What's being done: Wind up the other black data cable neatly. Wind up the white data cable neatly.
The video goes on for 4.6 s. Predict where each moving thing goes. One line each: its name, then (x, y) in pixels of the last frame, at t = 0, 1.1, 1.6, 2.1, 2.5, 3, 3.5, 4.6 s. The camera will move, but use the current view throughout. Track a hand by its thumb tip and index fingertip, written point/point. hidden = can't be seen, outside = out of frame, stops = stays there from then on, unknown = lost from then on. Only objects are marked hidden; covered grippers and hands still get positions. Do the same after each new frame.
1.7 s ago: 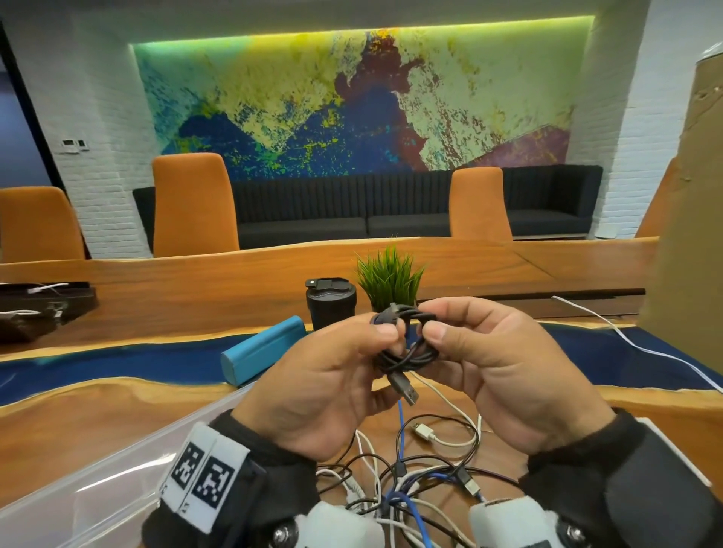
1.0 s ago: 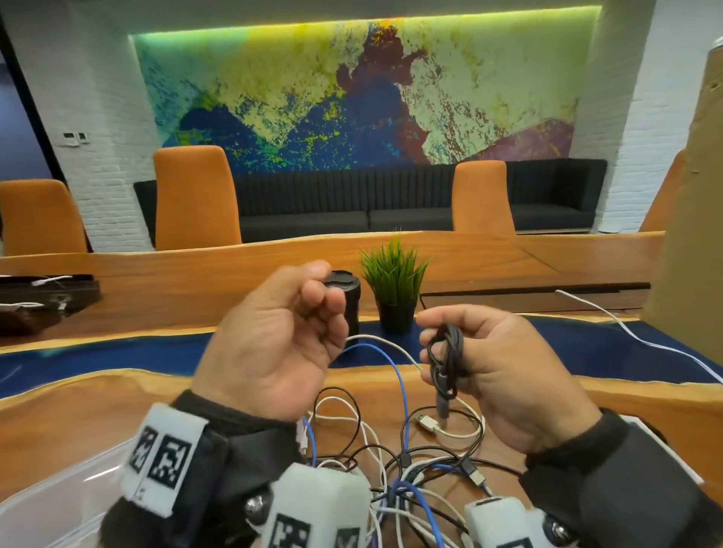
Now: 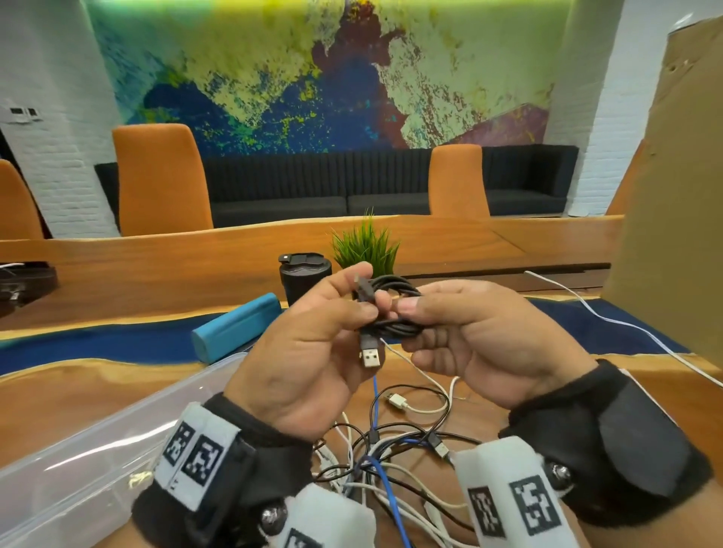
coiled black USB data cable: (387, 307) (415, 321) (536, 350) (566, 433) (549, 470) stops
white USB data cable: (429, 393) (429, 393) (429, 393) (429, 393) (379, 377) (385, 382) (357, 282) (185, 130)
short thin black USB cable: (424, 401) (424, 401) (424, 401) (424, 401) (424, 401) (427, 398) (396, 344) (274, 380)
left hand: (382, 319)/(380, 267) (377, 306)/(376, 286) unknown
right hand: (401, 305)/(387, 311) (412, 293)/(401, 295) (530, 309)/(530, 315) (577, 394)/(582, 400) (424, 403)/(419, 399) (422, 342)/(423, 345) (408, 201)/(410, 210) (295, 53)/(291, 66)

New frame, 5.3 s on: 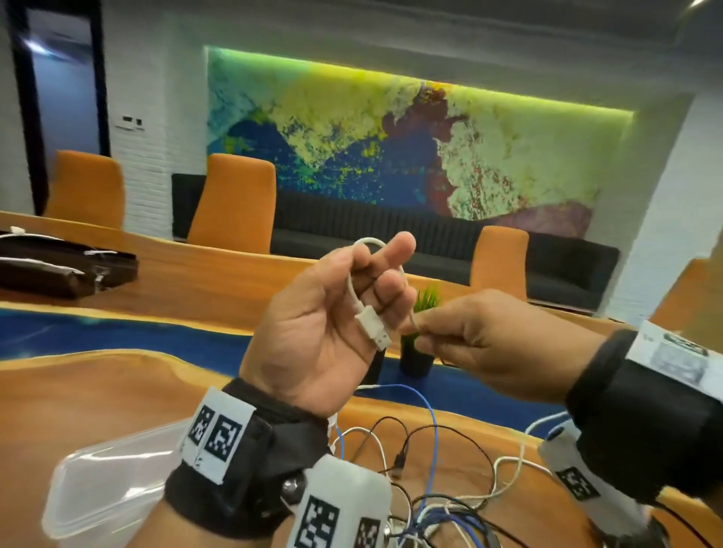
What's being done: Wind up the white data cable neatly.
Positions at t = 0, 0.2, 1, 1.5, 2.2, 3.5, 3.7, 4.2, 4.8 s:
white USB data cable: (380, 282) (380, 305) (408, 301) (413, 303) (414, 305) (411, 312) (382, 305) (412, 320) (383, 306)
left hand: (350, 255)/(374, 260) (372, 263)/(393, 260) (395, 318)/(410, 327) (394, 326)/(410, 345) (424, 316)/(437, 332) (399, 295)/(421, 308) (371, 279)/(392, 286) (407, 328)/(435, 336) (360, 291)/(367, 299)
right hand: (414, 340)/(396, 348) (415, 356)/(416, 358) (440, 264)/(427, 266) (448, 242)/(432, 243) (422, 338)/(435, 339) (436, 296)/(425, 303) (412, 355)/(401, 345) (441, 282)/(433, 298) (455, 290)/(442, 305)

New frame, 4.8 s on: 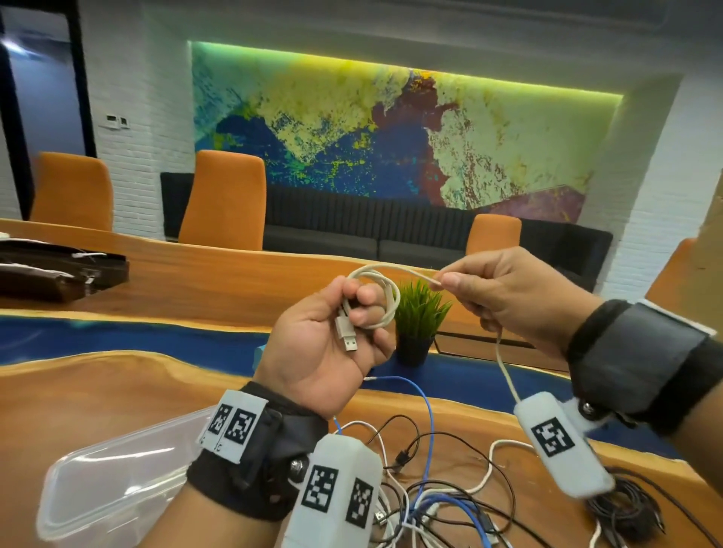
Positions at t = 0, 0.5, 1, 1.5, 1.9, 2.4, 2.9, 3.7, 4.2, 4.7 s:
white USB data cable: (372, 296) (403, 328) (410, 326) (364, 310) (380, 311) (367, 305) (410, 314) (429, 322) (362, 304) (427, 317)
left hand: (348, 281)/(354, 289) (391, 303)/(397, 322) (399, 318)/(402, 304) (344, 297)/(347, 293) (359, 294)/(361, 287) (348, 288)/(349, 280) (385, 307)/(390, 298) (409, 311)/(410, 302) (342, 288)/(343, 278) (404, 317)/(405, 301)
right hand: (443, 277)/(431, 293) (403, 305)/(385, 308) (410, 300)/(399, 312) (447, 354)/(431, 348) (416, 350)/(396, 363) (392, 403)/(391, 421) (470, 302)/(464, 302) (436, 337)/(417, 349) (500, 369)/(484, 373) (469, 321)/(456, 315)

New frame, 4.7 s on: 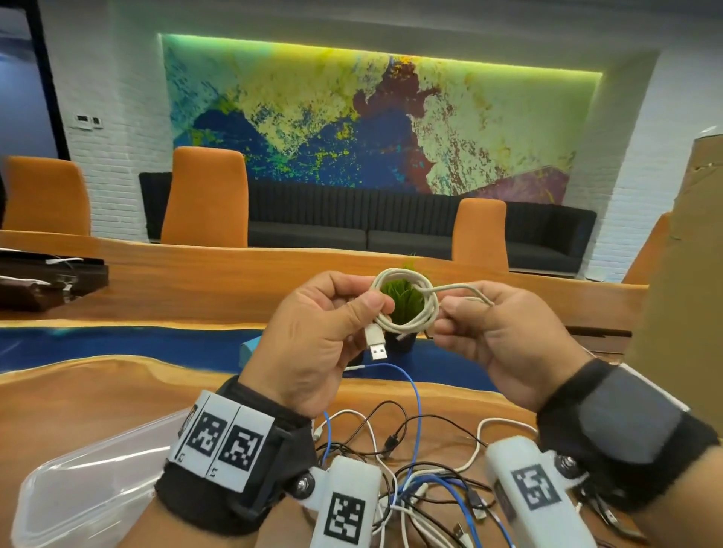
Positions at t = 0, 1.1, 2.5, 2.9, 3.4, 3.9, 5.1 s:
white USB data cable: (403, 301) (360, 293) (399, 319) (402, 321) (417, 338) (405, 347) (394, 337)
left hand: (378, 301)/(379, 286) (337, 290)/(349, 291) (392, 307)/(404, 314) (393, 314)/(397, 313) (408, 320)/(413, 316) (408, 324)/(410, 296) (393, 326)/(408, 330)
right hand: (446, 303)/(434, 297) (408, 349)/(388, 318) (447, 345)/(437, 345) (406, 343)/(394, 327) (430, 304)/(447, 329) (414, 308)/(415, 343) (409, 335)/(406, 327)

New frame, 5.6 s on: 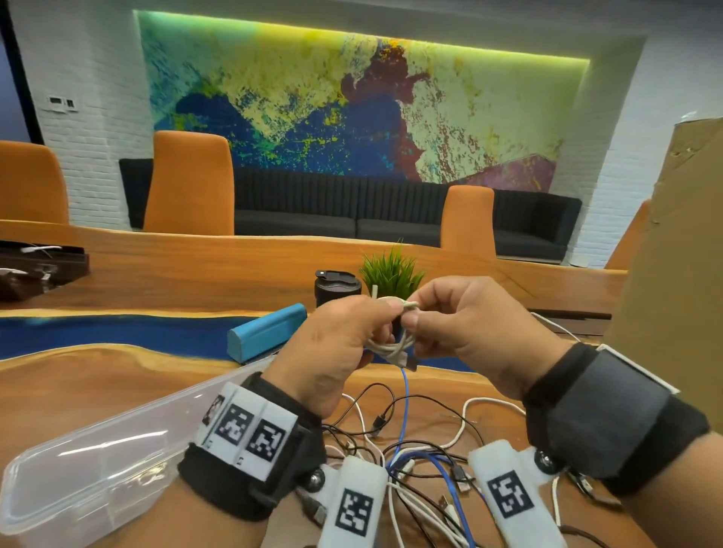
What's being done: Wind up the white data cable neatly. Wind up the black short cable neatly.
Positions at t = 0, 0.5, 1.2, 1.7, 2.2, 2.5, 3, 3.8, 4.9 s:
white USB data cable: (393, 329) (401, 319) (526, 385) (493, 434) stops
short thin black USB cable: (436, 402) (436, 402) (436, 402) (436, 402) (458, 366) (436, 317) (370, 331) (388, 312) (416, 332)
left hand: (402, 306)/(402, 327) (380, 281)/(403, 305) (376, 278)/(389, 275) (342, 279)/(351, 278) (378, 313)/(385, 302) (378, 288)/(400, 303) (347, 268)/(371, 272) (384, 299)/(404, 305) (408, 323)/(408, 328)
right hand: (406, 319)/(405, 319) (416, 307)/(415, 303) (531, 370)/(531, 376) (451, 374)/(447, 365) (417, 346)/(419, 351) (401, 271)/(394, 274) (385, 357)/(376, 357) (398, 359)/(392, 369) (425, 304)/(414, 316)

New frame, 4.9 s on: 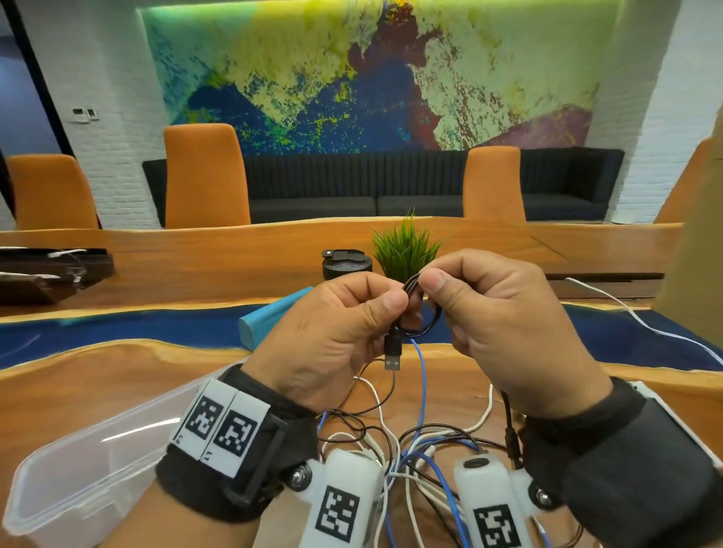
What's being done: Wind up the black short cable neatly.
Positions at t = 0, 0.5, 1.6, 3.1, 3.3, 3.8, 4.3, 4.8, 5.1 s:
short thin black USB cable: (418, 307) (365, 280) (402, 290) (355, 274) (350, 272) (407, 312) (390, 318) (398, 341) (406, 347)
left hand: (408, 297)/(409, 303) (349, 275)/(357, 282) (374, 281)/(383, 296) (331, 267)/(340, 273) (334, 267)/(341, 270) (389, 292)/(395, 309) (387, 288)/(380, 260) (396, 323)/(402, 310) (398, 330)/(398, 291)
right hand: (428, 274)/(416, 289) (433, 295)/(413, 292) (408, 329)/(399, 316) (399, 318)/(392, 320) (367, 343)/(372, 355) (405, 302)/(407, 309) (395, 314)/(389, 297) (406, 301)/(406, 321) (407, 296)/(402, 299)

